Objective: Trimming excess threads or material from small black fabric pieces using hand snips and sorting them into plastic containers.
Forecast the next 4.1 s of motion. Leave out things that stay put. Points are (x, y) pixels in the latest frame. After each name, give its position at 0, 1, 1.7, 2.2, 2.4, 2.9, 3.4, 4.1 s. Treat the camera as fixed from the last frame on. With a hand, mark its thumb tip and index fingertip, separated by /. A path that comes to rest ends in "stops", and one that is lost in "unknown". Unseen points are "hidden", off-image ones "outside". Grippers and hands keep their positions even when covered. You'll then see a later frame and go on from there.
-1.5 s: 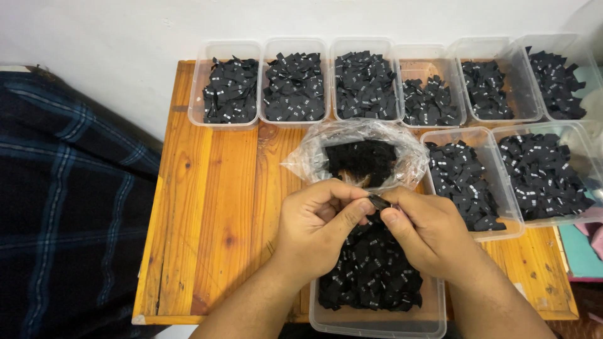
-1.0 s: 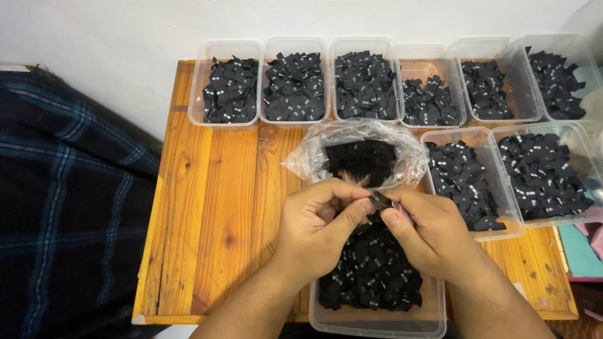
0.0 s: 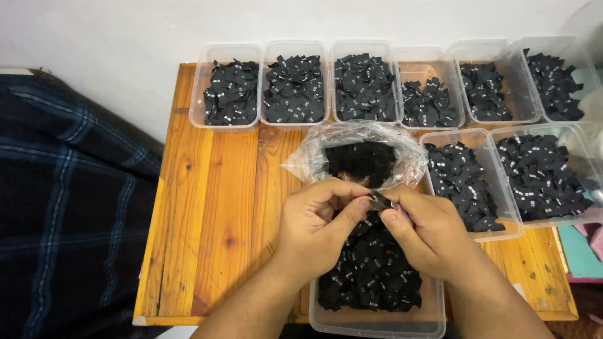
pink-handled thread snips: (389, 204) (390, 205) (391, 206) (402, 210) (405, 205) (403, 208) (407, 207) (408, 211)
small black fabric label: (371, 196) (371, 196) (371, 196) (374, 197) (374, 198) (378, 202) (381, 204) (382, 207)
left hand: (369, 201)/(370, 194) (368, 202)/(371, 195) (369, 202)/(371, 196) (370, 201)/(373, 195) (370, 201)/(376, 194) (373, 205)/(379, 195) (375, 207)/(381, 200) (380, 211)/(383, 201)
right hand: (388, 212)/(377, 208) (388, 212)/(377, 207) (387, 213)/(377, 208) (386, 218)/(382, 203) (381, 212)/(387, 191) (379, 212)/(382, 195) (386, 208)/(385, 195) (386, 210)/(386, 205)

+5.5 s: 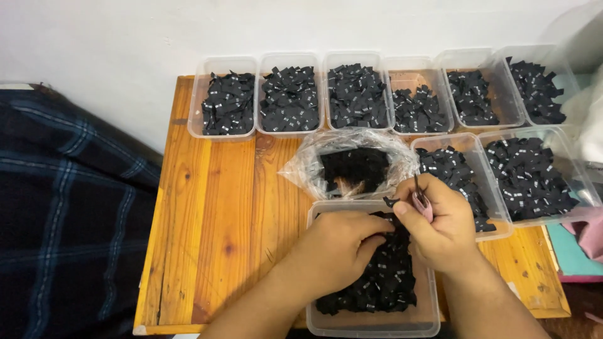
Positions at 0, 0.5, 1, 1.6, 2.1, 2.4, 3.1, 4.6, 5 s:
pink-handled thread snips: (421, 201) (428, 190) (436, 178) (460, 174) (469, 165) (454, 175) (422, 214) (428, 205) (434, 195)
small black fabric label: (390, 202) (393, 192) (402, 188) (416, 175) hidden hidden hidden hidden hidden
small black fabric label: hidden hidden (380, 219) (379, 214) (375, 209) (373, 208) (381, 217) (387, 212) (388, 212)
left hand: (380, 237)/(395, 231) (380, 224)/(390, 208) (375, 222)/(385, 209) (377, 220)/(378, 209) (372, 216)/(375, 207) (370, 213)/(374, 209) (380, 223)/(380, 205) (381, 225)/(384, 204) (380, 222)/(379, 221)
right hand: (401, 202)/(401, 203) (402, 193)/(403, 200) (410, 189)/(410, 191) (424, 179)/(425, 178) (448, 171)/(457, 185) (423, 174)/(423, 171) (387, 213)/(389, 213) (398, 205)/(397, 208) (404, 195)/(399, 195)

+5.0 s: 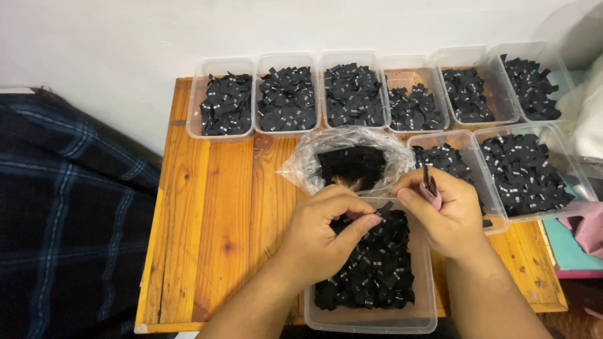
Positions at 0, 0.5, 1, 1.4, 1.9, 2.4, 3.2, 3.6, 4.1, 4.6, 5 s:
pink-handled thread snips: (431, 191) (426, 199) (425, 198) (426, 196) (430, 180) (471, 157) (507, 154) (580, 105) (559, 99) (411, 195) (417, 218)
small black fabric label: (384, 208) (385, 211) (384, 210) (383, 206) (394, 176) (444, 148) hidden hidden hidden hidden hidden
left hand: (376, 218)/(376, 217) (378, 219)/(376, 218) (378, 219)/(376, 219) (375, 216)/(377, 218) (389, 242)/(384, 235) (371, 246)/(381, 246) (376, 220)/(379, 214) (377, 221)/(373, 218) (354, 203)/(355, 196) (353, 202)/(355, 189) (368, 210)/(367, 204)
right hand: (401, 191)/(396, 192) (394, 199)/(394, 204) (394, 199)/(393, 203) (397, 194)/(396, 201) (408, 175)/(410, 176) (452, 156)/(453, 157) (485, 153)/(497, 176) (556, 101)/(550, 114) (546, 102)/(553, 89) (371, 206)/(369, 190) (373, 206)/(375, 201)

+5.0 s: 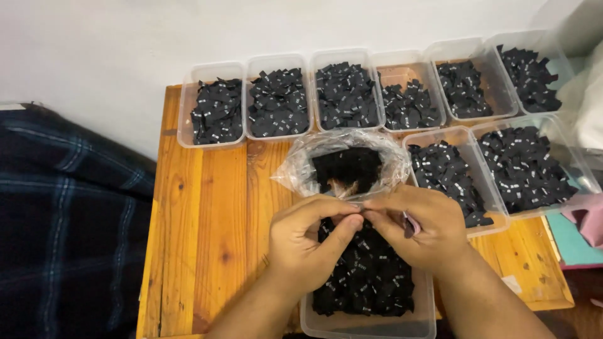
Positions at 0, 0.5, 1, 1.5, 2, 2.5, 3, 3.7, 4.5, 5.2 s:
pink-handled thread snips: (411, 222) (415, 212) (418, 209) (420, 208) (416, 207) (414, 210) (417, 209) (404, 210) (364, 208) (364, 208)
small black fabric label: (363, 211) (362, 203) (367, 208) (368, 209) (366, 213) (365, 212) (366, 211) (351, 204) (341, 202) (343, 203)
left hand: (358, 217)/(357, 211) (354, 213)/(353, 203) (363, 218)/(362, 205) (366, 214)/(362, 202) (370, 218)/(366, 212) (372, 217)/(371, 206) (368, 215)/(368, 210) (351, 206)/(351, 206) (340, 201)/(344, 202) (342, 204)/(346, 205)
right hand: (366, 211)/(368, 207) (382, 206)/(374, 191) (379, 207)/(378, 204) (378, 206)/(380, 201) (374, 208)/(376, 203) (374, 208)/(374, 206) (375, 210)/(376, 207) (380, 211)/(372, 194) (363, 212)/(350, 210) (366, 210)/(353, 214)

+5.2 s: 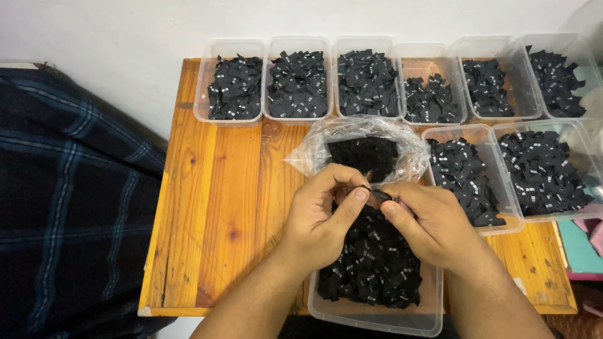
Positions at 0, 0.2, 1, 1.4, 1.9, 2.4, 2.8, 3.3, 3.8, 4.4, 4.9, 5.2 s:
pink-handled thread snips: (384, 196) (387, 196) (390, 191) (395, 193) (397, 203) (400, 203) (403, 197) (414, 203) (421, 202) (423, 203) (423, 201) (418, 201)
small black fabric label: (367, 187) (368, 186) (369, 183) (369, 182) (367, 184) (370, 188) (371, 188) (382, 197) stops
left hand: (366, 188)/(370, 190) (366, 188)/(371, 189) (366, 186)/(368, 181) (362, 181)/(367, 176) (366, 186)/(372, 176) (371, 195)/(372, 166) (374, 192)/(373, 176) (383, 201)/(385, 175) (363, 184)/(365, 190) (379, 196)/(382, 193) (380, 199)/(382, 198) (380, 200)/(381, 199)
right hand: (386, 199)/(372, 202) (388, 199)/(372, 204) (392, 197)/(380, 187) (388, 197)/(382, 180) (384, 214)/(377, 179) (392, 210)/(385, 169) (393, 204)/(388, 174) (385, 201)/(385, 190) (393, 198)/(395, 194) stops

